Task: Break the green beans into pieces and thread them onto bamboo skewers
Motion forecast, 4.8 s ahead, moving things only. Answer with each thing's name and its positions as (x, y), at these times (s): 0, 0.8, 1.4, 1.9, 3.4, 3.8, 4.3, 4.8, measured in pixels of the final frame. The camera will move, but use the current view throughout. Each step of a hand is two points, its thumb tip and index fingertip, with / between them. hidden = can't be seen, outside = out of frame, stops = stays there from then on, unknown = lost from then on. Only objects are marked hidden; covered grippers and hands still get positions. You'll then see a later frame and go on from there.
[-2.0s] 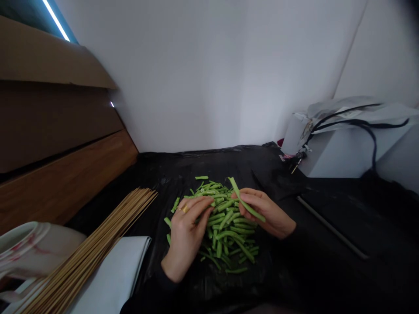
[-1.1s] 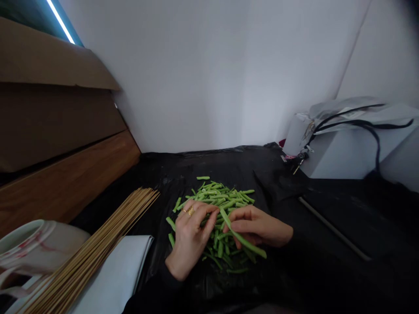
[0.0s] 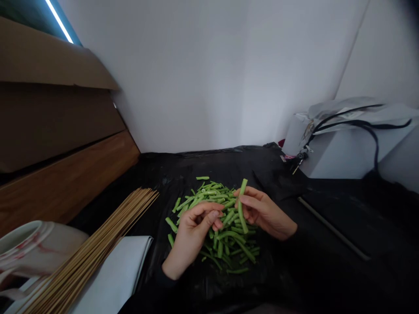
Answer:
long green bean: (241, 207) (233, 217) (236, 221) (228, 209) (227, 217) (243, 197) (241, 213) (239, 222)
snapped green bean half: hidden hidden hidden hidden hidden (225, 228) (222, 215) (226, 221)
left hand: (221, 212)/(224, 209) (241, 237)/(234, 242) (238, 232)/(237, 236) (221, 211)/(220, 214) (232, 224)/(227, 225) (225, 218)/(221, 220) (225, 214)/(217, 215) (224, 213)/(217, 216)
right hand: (239, 198)/(236, 198) (229, 229)/(236, 223) (237, 211)/(242, 214) (225, 223)/(228, 223) (230, 209)/(232, 217) (241, 193)/(240, 199) (227, 225)/(231, 220) (224, 230)/(237, 234)

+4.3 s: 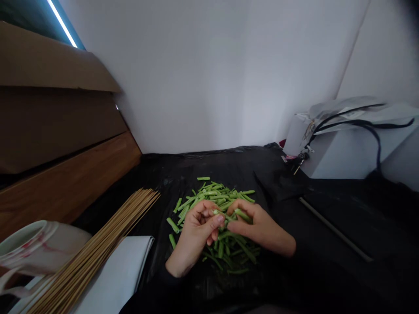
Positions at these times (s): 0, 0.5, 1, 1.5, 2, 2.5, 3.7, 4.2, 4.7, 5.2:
long green bean: (242, 214) (240, 223) (237, 219) (257, 194) (248, 199) hidden hidden hidden hidden hidden
snapped green bean half: (223, 215) (227, 222) (230, 227) (251, 196) hidden hidden hidden hidden hidden hidden
left hand: (225, 215)/(218, 215) (224, 214)/(217, 217) (222, 220)/(221, 224) (220, 214)/(216, 219) (229, 221)/(233, 221) (227, 264)/(230, 272) (231, 282)/(236, 289) (231, 281)/(239, 292) (231, 260)/(240, 265) (235, 262)/(239, 275)
right hand: (228, 226)/(232, 220) (224, 230)/(238, 234) (226, 220)/(233, 227) (249, 186)/(248, 197) (244, 202)/(241, 197) (245, 196)/(241, 193) (246, 207)/(240, 209) (257, 243)/(253, 252) (265, 248)/(264, 257) (261, 259)/(263, 269)

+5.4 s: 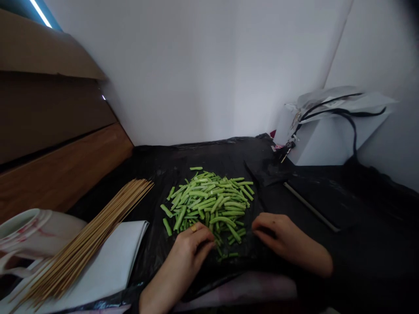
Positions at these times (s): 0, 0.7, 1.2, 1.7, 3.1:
left hand: (212, 243)/(217, 249) (206, 261)/(208, 269) (205, 264)/(210, 268) (204, 252)/(207, 259) (200, 246)/(200, 246)
right hand: (256, 233)/(255, 239) (241, 245)/(242, 252) (242, 251)/(243, 259) (247, 241)/(248, 248) (244, 244)/(244, 251)

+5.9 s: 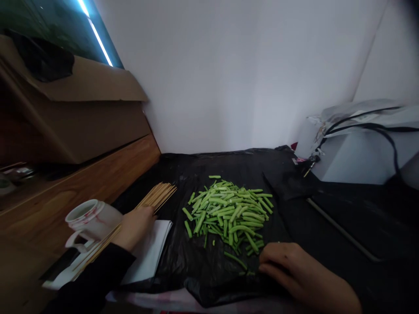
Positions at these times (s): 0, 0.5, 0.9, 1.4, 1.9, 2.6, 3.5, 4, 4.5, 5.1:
bamboo skewer: hidden (147, 208) (221, 211) (261, 187) (254, 200) (255, 208) (256, 209) (258, 212) (258, 212) (258, 209)
short green bean piece: hidden hidden hidden hidden (206, 191) (201, 181) (204, 183) (205, 183) (207, 185) (209, 186)
left hand: (153, 216)/(151, 220) (154, 203)/(152, 207) (234, 195)/(227, 202) (221, 193)/(221, 194) (211, 189)/(212, 189) (201, 184)/(202, 179) (204, 184)/(204, 181) (206, 185)/(205, 182) (208, 186)/(208, 184) (209, 187)/(210, 184)
right hand: (259, 267)/(265, 279) (256, 260)/(260, 271) (229, 181)/(219, 182) (246, 179)/(241, 175) (241, 196)/(233, 189) (237, 203)/(229, 196) (238, 203)/(229, 196) (240, 204)/(230, 197) (239, 203)/(233, 205) (239, 202)/(235, 208)

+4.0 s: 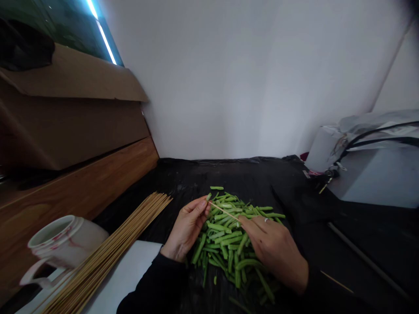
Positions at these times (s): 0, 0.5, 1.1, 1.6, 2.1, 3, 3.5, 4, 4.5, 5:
bamboo skewer: (275, 243) (275, 243) (274, 238) (275, 242) (275, 242) (274, 241) (274, 242) (276, 249) (275, 251) (276, 253)
short green bean piece: (208, 200) (210, 202) (213, 204) (213, 204) (213, 204) (215, 207) (216, 209) (216, 210) (217, 211) (221, 214)
left hand: (209, 202)/(208, 198) (211, 205)/(211, 201) (213, 207)/(213, 201) (212, 207)/(213, 202) (213, 209)/(213, 203) (215, 211)/(215, 205) (217, 214)/(217, 208) (217, 213)/(216, 208) (217, 215)/(217, 209) (222, 218)/(220, 214)
right hand: (250, 230)/(238, 219) (249, 228)/(241, 230) (249, 227)/(244, 233) (248, 228)/(241, 231) (249, 229)/(241, 234) (248, 230)/(242, 236) (248, 229)/(242, 235) (247, 231)/(240, 240) stops

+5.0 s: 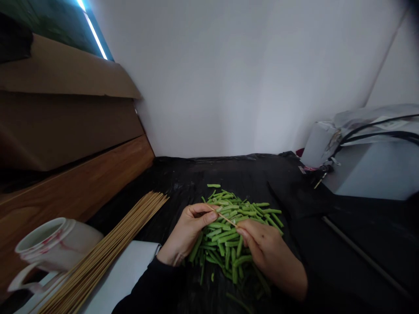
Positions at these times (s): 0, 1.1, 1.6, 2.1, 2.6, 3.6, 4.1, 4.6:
bamboo skewer: (272, 249) (272, 245) (273, 230) (275, 233) (273, 248) (273, 247) stops
short green bean piece: (217, 212) (229, 217) (236, 212) (239, 208) (230, 218) stops
short green bean piece: hidden hidden (215, 230) (209, 201) (207, 198) (208, 200) stops
left hand: (218, 216)/(215, 212) (225, 216)/(224, 212) (221, 231)/(221, 225) (208, 205)/(208, 200) (207, 202)/(208, 198) (211, 207)/(209, 199) (205, 201)/(207, 197) (208, 203)/(209, 198)
right hand: (242, 229)/(236, 238) (244, 223)/(239, 229) (248, 219)/(242, 221) (253, 221)/(245, 218) (242, 225)/(236, 232) stops

